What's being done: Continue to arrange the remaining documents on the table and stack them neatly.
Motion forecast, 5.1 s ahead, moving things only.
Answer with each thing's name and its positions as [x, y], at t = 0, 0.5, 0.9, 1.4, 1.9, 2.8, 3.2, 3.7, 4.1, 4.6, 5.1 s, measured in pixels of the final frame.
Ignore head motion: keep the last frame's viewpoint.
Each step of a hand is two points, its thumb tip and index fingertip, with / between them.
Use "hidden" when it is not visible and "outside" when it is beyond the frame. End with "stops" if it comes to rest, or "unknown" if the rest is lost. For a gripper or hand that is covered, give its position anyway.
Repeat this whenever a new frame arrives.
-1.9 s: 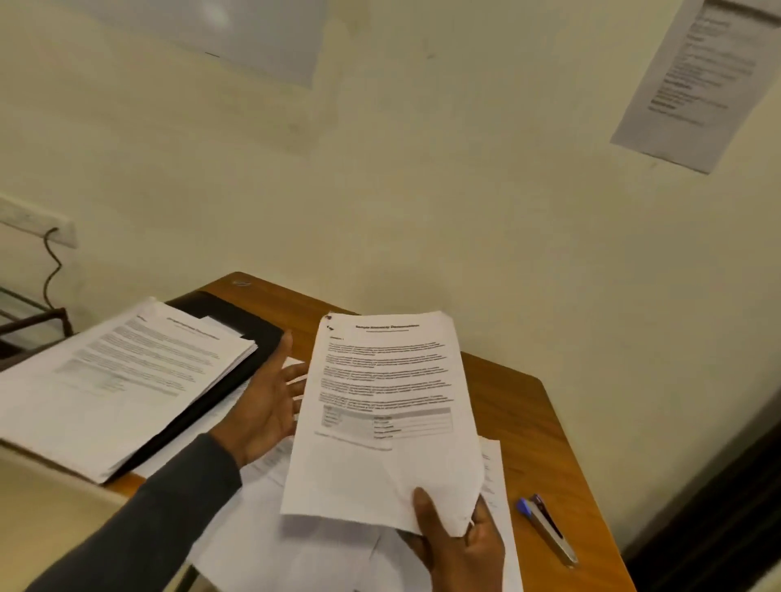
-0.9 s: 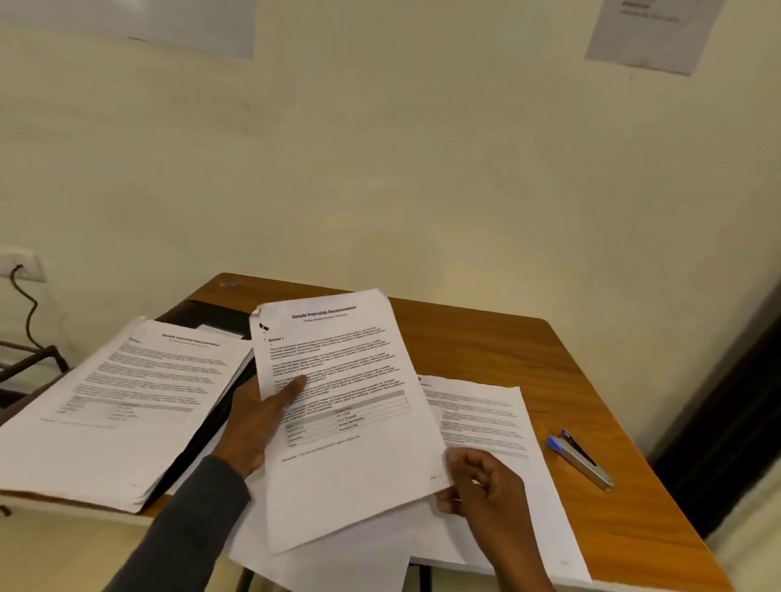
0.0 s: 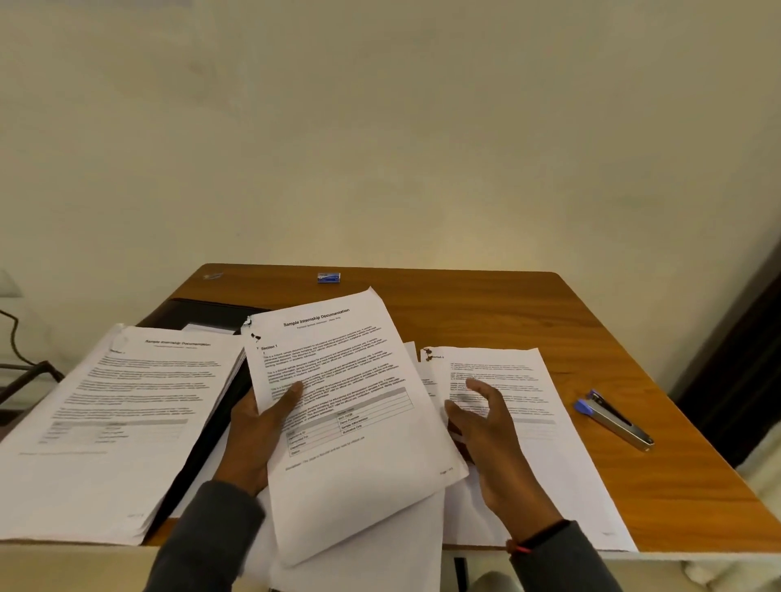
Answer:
printed sheet (top of the gathered batch): [344, 415] [344, 410] [347, 410] [351, 360] [383, 369] [367, 359] [356, 356] [357, 359] [358, 354] [348, 343] [357, 338]
printed sheet: [433, 385] [452, 408] [440, 334] [454, 328] [467, 386] hidden hidden hidden hidden hidden hidden
printed sheet: [525, 439] [525, 439] [525, 439] [525, 439] [525, 439] [525, 439] [525, 439] [495, 414] [507, 339] [447, 281] [453, 280]
left hand: [302, 391]/[299, 375] [305, 383]/[300, 371] [308, 383]/[300, 372] [302, 329]/[302, 318] [346, 337]/[347, 336] [344, 339]/[330, 324] [330, 345]/[324, 322] [332, 350]/[326, 327] [330, 349]/[326, 326] [316, 338]/[315, 319] [319, 335]/[324, 316]
right hand: [448, 397]/[460, 378] [440, 382]/[448, 345] [447, 351]/[453, 304] [460, 342]/[466, 300] [423, 341]/[430, 303] [445, 332]/[450, 317] [534, 412]/[560, 396] [525, 435]/[553, 430] [541, 337]/[540, 308] [474, 314]/[478, 289] [476, 317]/[475, 296]

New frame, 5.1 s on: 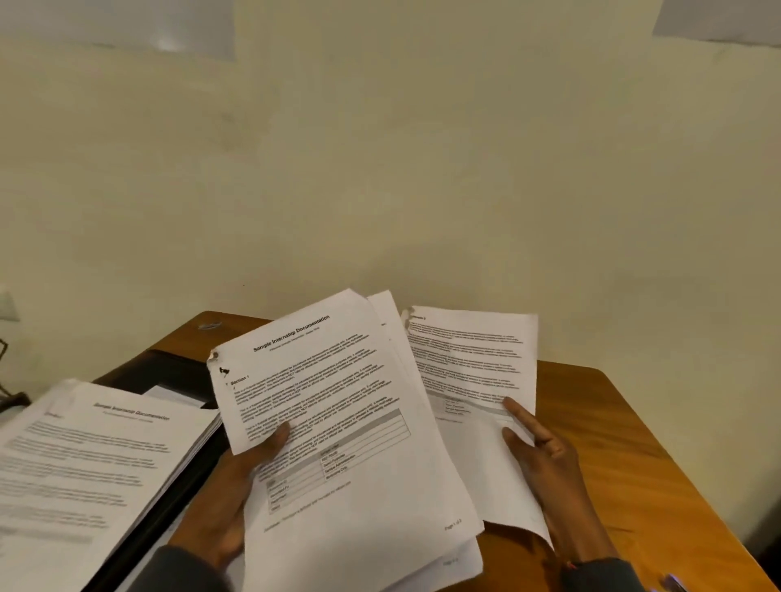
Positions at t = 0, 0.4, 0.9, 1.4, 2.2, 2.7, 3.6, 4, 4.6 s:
printed sheet (top of the gathered batch): [342, 446] [352, 450] [354, 457] [352, 412] [434, 367] [441, 363] [282, 379] [292, 378] [297, 381]
printed sheet: [478, 409] [468, 425] [440, 439] hidden hidden hidden hidden hidden hidden
printed sheet: outside outside outside outside outside outside outside [336, 582] [391, 546]
left hand: [292, 437]/[305, 407] [311, 452]/[308, 418] [306, 444]/[308, 421] [311, 439]/[316, 410] [405, 397]/[384, 372] [401, 405]/[387, 385] [263, 405]/[268, 385] [266, 406]/[272, 386] [269, 409]/[273, 386]
right hand: [503, 432]/[503, 401] [473, 448]/[465, 410] [449, 422]/[425, 416] [410, 465]/[421, 417] [463, 422]/[501, 387] [479, 425]/[497, 397] [418, 469]/[411, 484] [371, 502]/[384, 490] [415, 485]/[469, 492]

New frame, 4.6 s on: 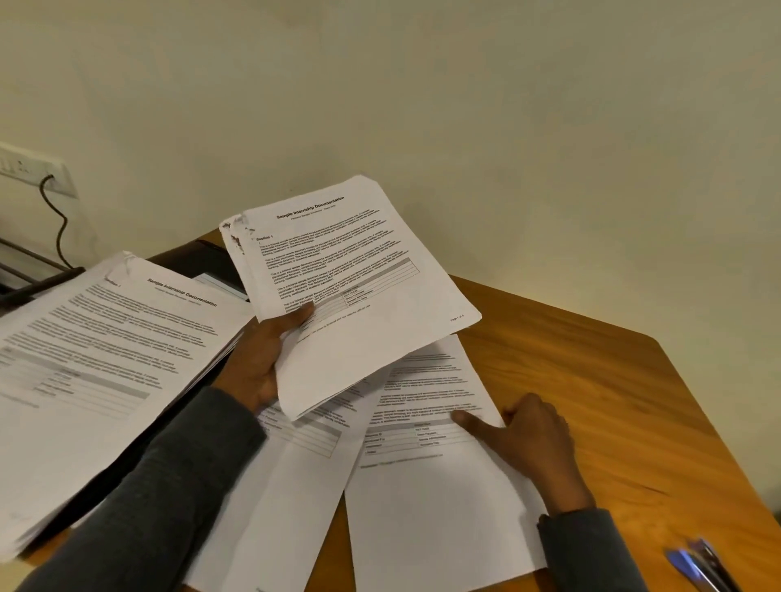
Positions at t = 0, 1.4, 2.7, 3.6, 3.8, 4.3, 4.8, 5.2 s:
printed sheet (top of the gathered batch): [345, 290] [415, 358] [533, 300] [319, 259] [330, 249] [327, 245] [398, 299] [424, 315]
printed sheet: [433, 458] [518, 387] hidden hidden hidden hidden hidden hidden
printed sheet: [287, 488] [287, 488] [287, 488] [282, 460] [283, 459] [371, 433] [460, 413] [521, 386]
left hand: [316, 311]/[320, 292] [374, 352]/[377, 320] [484, 324]/[474, 296] [294, 284]/[297, 260] [298, 275]/[304, 251] [295, 269]/[297, 248] [382, 311]/[372, 287] [398, 330]/[396, 301]
right hand: [452, 410]/[500, 428] [513, 350]/[484, 342] [560, 362]/[587, 338] [358, 448]/[348, 417] [378, 441]/[381, 398] [404, 418]/[414, 392] [490, 400]/[540, 399] [538, 385]/[547, 376]

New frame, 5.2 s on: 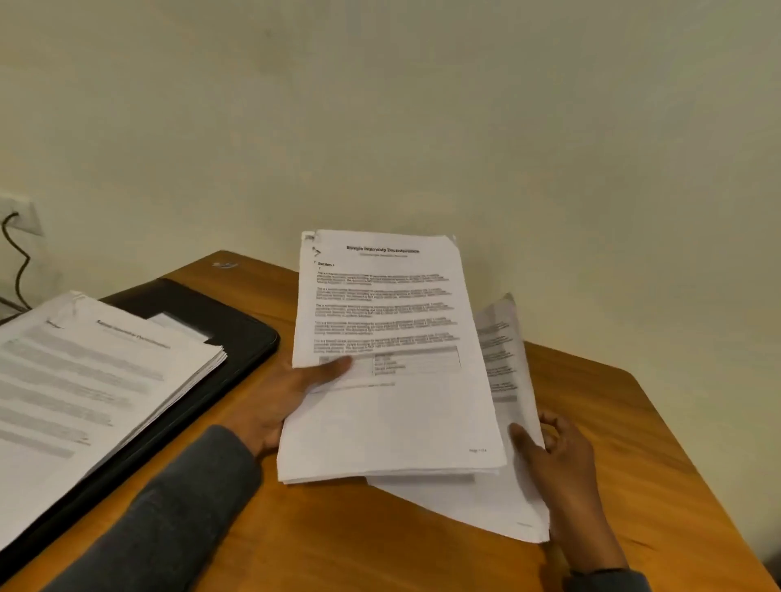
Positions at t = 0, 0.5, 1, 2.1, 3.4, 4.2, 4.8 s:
printed sheet (top of the gathered batch): [388, 354] [403, 386] [424, 357] [404, 357] [467, 377] [413, 443] [402, 523]
printed sheet: [494, 427] [514, 400] hidden hidden hidden hidden hidden
left hand: [358, 371]/[360, 339] [368, 379]/[372, 348] [376, 363]/[378, 335] [384, 383]/[376, 356] [382, 361]/[379, 346] [380, 468]/[395, 419] outside
right hand: [511, 426]/[521, 416] [495, 412]/[504, 384] [457, 411]/[481, 380] [483, 422]/[496, 400] [530, 424]/[563, 387] [462, 488]/[454, 478] outside

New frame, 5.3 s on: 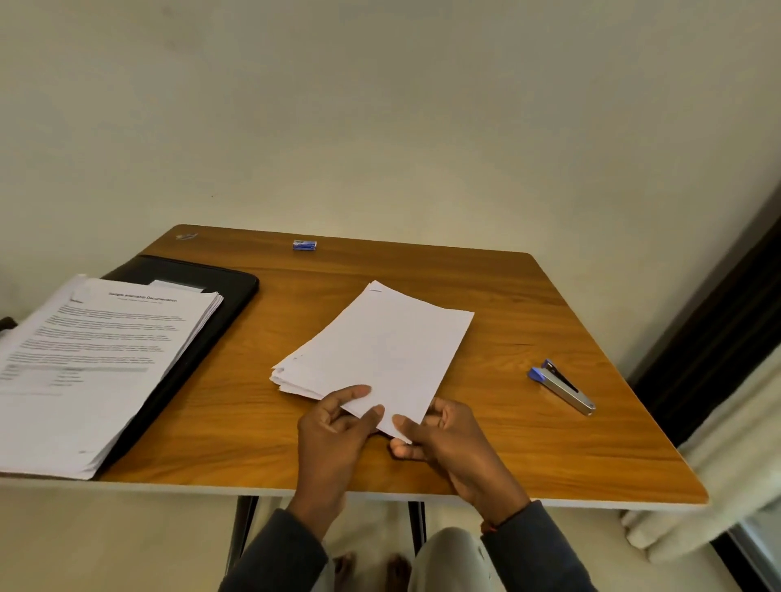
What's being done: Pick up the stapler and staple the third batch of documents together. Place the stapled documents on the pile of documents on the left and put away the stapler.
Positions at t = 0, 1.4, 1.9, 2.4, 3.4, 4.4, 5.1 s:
printed sheet (top of the gathered batch): [381, 354] [380, 347] [380, 349] [385, 350] [379, 356] [377, 307] [294, 328]
silver and blue stapler: [563, 387] [429, 452] [424, 445] [420, 441] [403, 453] [538, 373] [538, 373]
left hand: [382, 409]/[369, 386] [384, 415]/[360, 385] [383, 418]/[356, 384] [389, 421]/[357, 380] [382, 391]/[348, 366] [363, 276]/[362, 271] [166, 299]/[186, 296]
right hand: [393, 416]/[397, 399] [406, 406]/[392, 440] [407, 401]/[390, 432] [396, 403]/[393, 429] [371, 405]/[370, 420] [413, 326]/[422, 281] [321, 275]/[312, 261]

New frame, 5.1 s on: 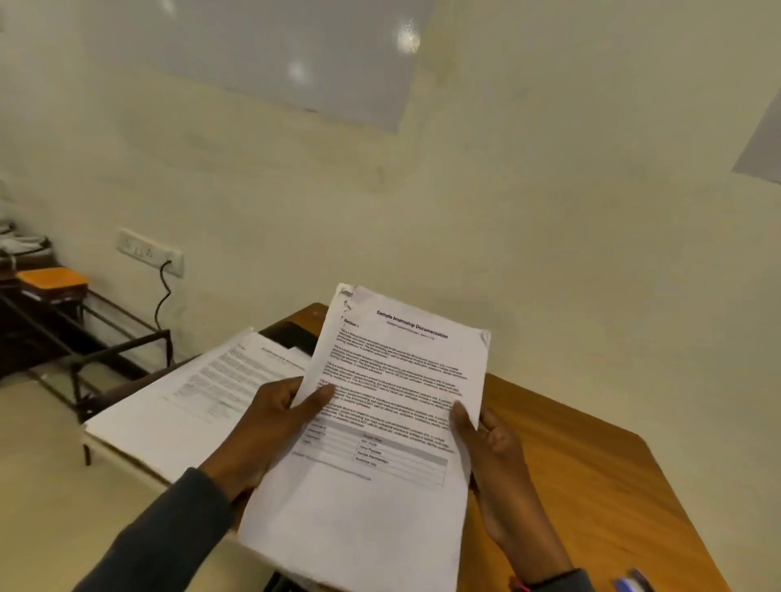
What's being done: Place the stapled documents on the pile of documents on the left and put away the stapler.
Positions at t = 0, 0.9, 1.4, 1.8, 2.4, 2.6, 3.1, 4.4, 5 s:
printed sheet (top of the gathered batch): [381, 433] [230, 429] [238, 404] [238, 404] [238, 404] [238, 404] [238, 404] [446, 376] [493, 432]
silver and blue stapler: [632, 582] [632, 582] [632, 582] outside [457, 388] [429, 366] [433, 366] hidden hidden
thick pile of printed documents: [195, 403] [195, 403] [195, 403] [195, 403] [195, 403] [195, 403] [195, 403] [464, 374] [536, 432]
left hand: [332, 392]/[338, 390] [213, 372]/[194, 361] [343, 404]/[334, 374] [425, 482]/[419, 446] [399, 407]/[396, 389] [396, 404]/[393, 388] [378, 384]/[373, 372] [414, 379]/[411, 360] [479, 443]/[482, 423]
right hand: [453, 413]/[444, 395] [264, 417]/[282, 399] [386, 473]/[414, 450] outside/[649, 579] [457, 395]/[457, 384] [433, 370]/[432, 364] [413, 396]/[426, 380] [481, 431]/[497, 401] [533, 480]/[540, 467]

